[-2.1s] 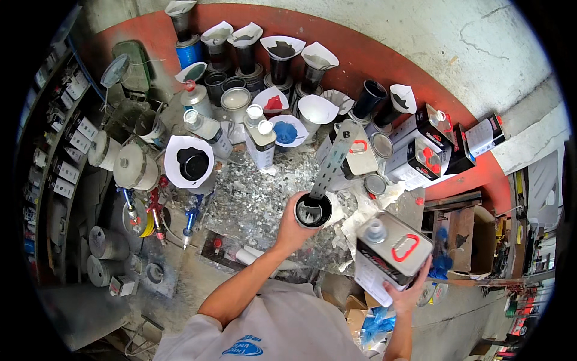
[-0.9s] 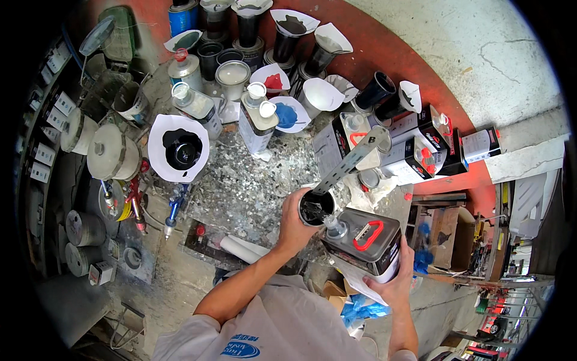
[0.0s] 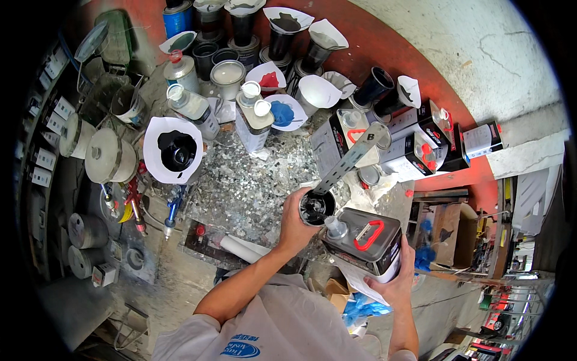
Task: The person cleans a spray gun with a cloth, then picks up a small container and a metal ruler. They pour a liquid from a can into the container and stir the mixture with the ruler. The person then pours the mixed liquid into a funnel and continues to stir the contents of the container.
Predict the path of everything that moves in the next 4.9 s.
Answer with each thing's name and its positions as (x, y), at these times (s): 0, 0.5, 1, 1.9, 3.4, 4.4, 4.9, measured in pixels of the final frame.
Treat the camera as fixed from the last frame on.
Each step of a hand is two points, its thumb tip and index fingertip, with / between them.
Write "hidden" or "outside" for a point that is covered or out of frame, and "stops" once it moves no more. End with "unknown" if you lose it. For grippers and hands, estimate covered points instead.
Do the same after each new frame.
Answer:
small mixing cup of black paint: (316, 208) (325, 215) (293, 219) (308, 234) (303, 210) (309, 212) (312, 216)
metal mixing ruler: (347, 161) (357, 165) (306, 146) (376, 197) (392, 226) (404, 192) (404, 227)
rectangular metal can with red handle: (364, 247) (378, 257) (422, 242) (418, 265) stops
left hand: (324, 220)/(308, 190) (331, 231)/(318, 195) (310, 240)/(293, 198) (312, 255)/(313, 213) (307, 233)/(298, 189) (314, 235)/(304, 191) (310, 244)/(315, 196)
right hand: (368, 280)/(403, 236) (375, 285)/(414, 254) (414, 251)/(436, 264) (372, 226)/(382, 199) (348, 237)/(343, 221) (371, 198)/(377, 179) (364, 243)/(360, 230)

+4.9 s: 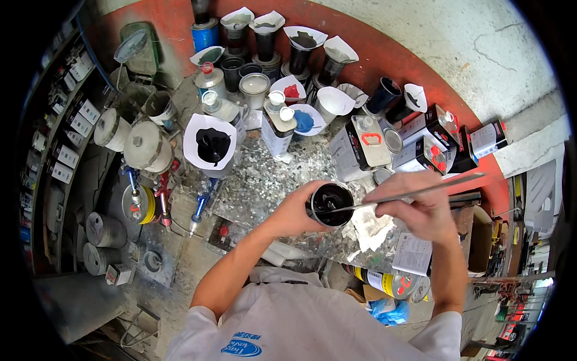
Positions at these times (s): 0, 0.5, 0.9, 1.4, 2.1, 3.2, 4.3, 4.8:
small mixing cup of black paint: (331, 205) (318, 198) (297, 200) (232, 195) (176, 158) (157, 166) (171, 152) (173, 148)
metal mixing ruler: (408, 194) (391, 177) (380, 143) (296, 101) (203, 76) (282, 78) (314, 82) (319, 83)
left hand: (330, 231)/(334, 187) (318, 228)/(323, 180) (302, 226)/(295, 178) (249, 218)/(225, 174) (198, 180)/(171, 139) (180, 182)/(153, 150) (178, 172)/(160, 135) (175, 172)/(162, 129)
right hand: (375, 210)/(371, 198) (365, 195)/(367, 189) (349, 169)/(347, 157) (263, 139)/(253, 114) (188, 99)/(187, 79) (269, 80)/(265, 62) (305, 84)/(302, 81) (309, 85)/(305, 84)

